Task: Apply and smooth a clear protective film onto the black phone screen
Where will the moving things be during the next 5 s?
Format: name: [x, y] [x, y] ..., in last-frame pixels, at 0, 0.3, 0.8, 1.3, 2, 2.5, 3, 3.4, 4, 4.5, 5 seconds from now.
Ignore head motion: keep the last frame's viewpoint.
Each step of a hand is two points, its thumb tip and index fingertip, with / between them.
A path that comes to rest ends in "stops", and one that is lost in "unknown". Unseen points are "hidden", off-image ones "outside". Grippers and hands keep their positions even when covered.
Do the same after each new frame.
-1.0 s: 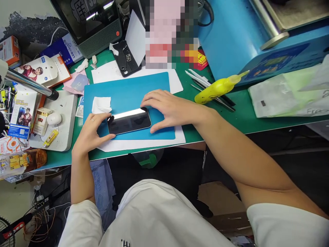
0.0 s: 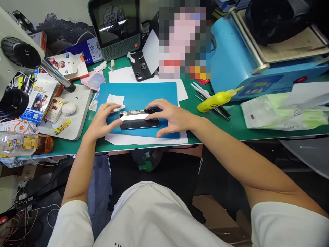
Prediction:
white cleaning cloth: [116, 102] [117, 102] [118, 103] [117, 104] [116, 102] [118, 108] [124, 124] [127, 122] [128, 121] [130, 122] [131, 124]
left hand: [121, 119]/[121, 107] [109, 104]/[112, 98] [112, 105]/[113, 102] [113, 104]/[113, 106] [107, 103]/[109, 104] [109, 109]/[111, 110] [130, 137]/[128, 122] [133, 132]/[127, 118] [132, 130]/[128, 115] [134, 131]/[130, 117] [134, 134]/[133, 119]
right hand: [155, 138]/[144, 121] [153, 138]/[141, 121] [145, 139]/[131, 121] [143, 134]/[128, 115] [130, 136]/[119, 121] [143, 97]/[132, 93] [142, 101]/[129, 97] [142, 101]/[129, 99] stops

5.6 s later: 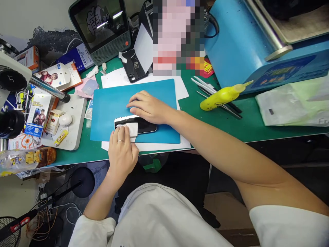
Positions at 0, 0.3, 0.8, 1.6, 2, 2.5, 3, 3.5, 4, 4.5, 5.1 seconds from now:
white cleaning cloth: [129, 130] [129, 125] [132, 123] [130, 125] [128, 126] [120, 127] [120, 129] [149, 120] [152, 120] [153, 124] [154, 124]
left hand: [129, 141]/[129, 125] [130, 135]/[129, 120] [133, 132]/[133, 117] [128, 136]/[130, 119] [125, 138]/[127, 122] [119, 137]/[119, 122] [119, 138]/[118, 123] [147, 128]/[148, 114] [149, 128]/[153, 115] [148, 131]/[154, 118] [148, 129]/[152, 113]
right hand: [129, 111]/[124, 111] [134, 123]/[132, 116] [150, 136]/[143, 116] [149, 133]/[145, 115] [149, 133]/[145, 116] [149, 134]/[145, 115] [148, 133]/[144, 115] [148, 131]/[141, 111] [150, 133]/[141, 111] [149, 124]/[142, 112] [157, 110]/[143, 113]

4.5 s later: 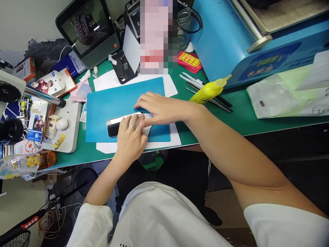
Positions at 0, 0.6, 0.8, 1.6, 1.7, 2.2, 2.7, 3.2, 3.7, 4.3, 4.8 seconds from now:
white cleaning cloth: [144, 124] [145, 124] [146, 126] [131, 133] [131, 133] [137, 133] [140, 130] [139, 133] [139, 135] [135, 135] [115, 136]
left hand: [140, 132]/[145, 118] [139, 130]/[143, 113] [139, 134]/[143, 117] [122, 142]/[130, 128] [123, 142]/[131, 128] [132, 143]/[141, 129] [135, 140]/[140, 125] [136, 146]/[142, 129] [135, 146]/[140, 130] [129, 147]/[134, 131] [115, 146]/[113, 130]
right hand: [136, 126]/[133, 113] [140, 112]/[134, 115] [140, 111]/[134, 115] [142, 132]/[135, 115] [143, 132]/[135, 116] [143, 132]/[136, 116] [143, 129]/[136, 116] [146, 128]/[134, 115] [146, 127]/[135, 115] [146, 128]/[135, 115] [143, 132]/[135, 116]

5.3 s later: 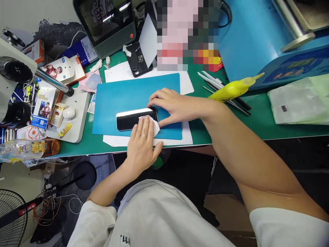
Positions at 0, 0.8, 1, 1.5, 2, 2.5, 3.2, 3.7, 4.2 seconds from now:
white cleaning cloth: [150, 126] [122, 121] [123, 121] [125, 122] [126, 125] [128, 123] [126, 121] [125, 125] [124, 125]
left hand: [160, 141]/[152, 121] [126, 129]/[121, 115] [125, 129]/[122, 117] [129, 134]/[130, 121] [131, 131]/[131, 118] [128, 127]/[131, 114] [124, 128]/[126, 115] [122, 131]/[124, 117] [122, 131]/[122, 118]

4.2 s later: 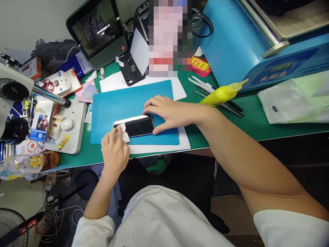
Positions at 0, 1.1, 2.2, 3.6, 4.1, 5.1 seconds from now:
white cleaning cloth: [122, 133] [119, 129] [143, 121] [145, 139] [152, 136] [128, 139]
left hand: [120, 139]/[120, 126] [118, 138]/[116, 125] [143, 133]/[144, 118] [141, 149]/[147, 132] [148, 145]/[153, 130] [128, 149]/[127, 133]

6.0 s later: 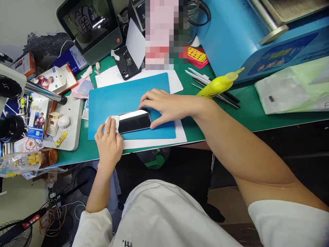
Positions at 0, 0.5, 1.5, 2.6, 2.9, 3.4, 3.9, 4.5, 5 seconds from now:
white cleaning cloth: [113, 124] [122, 120] [135, 126] [109, 130] [110, 119] [131, 112] [135, 116] [138, 111] [136, 111]
left hand: [114, 133]/[114, 119] [136, 131]/[128, 116] [145, 140]/[142, 123] [117, 140]/[114, 126] [117, 127]/[114, 115] [144, 123]/[138, 108] [146, 134]/[146, 118] [152, 126]/[148, 110] [150, 126]/[147, 111]

